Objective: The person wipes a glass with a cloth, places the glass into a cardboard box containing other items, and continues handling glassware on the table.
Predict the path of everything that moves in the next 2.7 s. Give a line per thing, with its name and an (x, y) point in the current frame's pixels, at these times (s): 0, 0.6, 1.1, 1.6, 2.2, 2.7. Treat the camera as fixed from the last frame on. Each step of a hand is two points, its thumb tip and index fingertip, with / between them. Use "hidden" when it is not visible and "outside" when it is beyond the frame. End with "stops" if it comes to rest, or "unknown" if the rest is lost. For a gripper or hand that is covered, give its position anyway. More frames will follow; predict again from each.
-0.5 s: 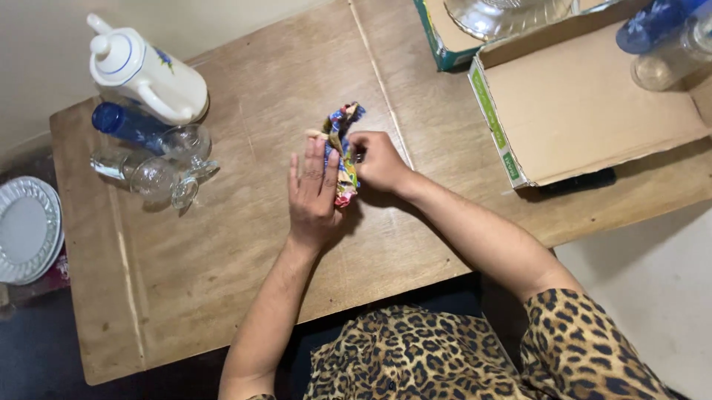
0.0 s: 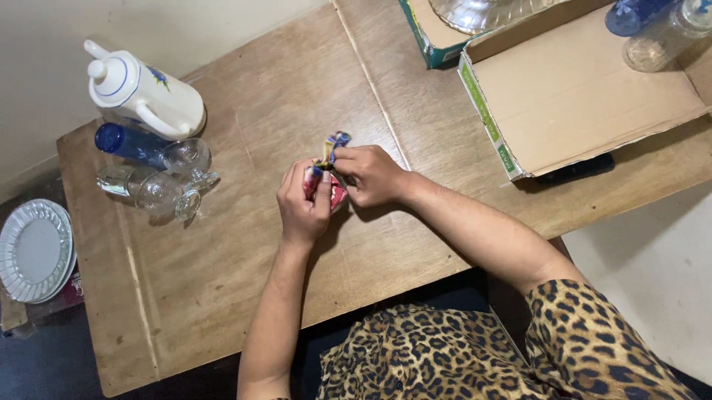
colorful patterned cloth: (330, 178) (317, 176) (321, 174) (310, 154) (332, 187) (342, 190)
clear stemmed glass: hidden (349, 181) (342, 142) (336, 141) (345, 178) hidden
left hand: (328, 173)/(324, 169) (315, 171)/(334, 184) (335, 187)/(346, 200) (348, 188)/(309, 161) (347, 190)/(319, 155) (337, 180)/(322, 160)
right hand: (348, 184)/(338, 174) (338, 173)/(353, 168) (336, 161)/(346, 153) (329, 162)/(335, 156) (335, 192)/(350, 183) (343, 201)/(349, 179)

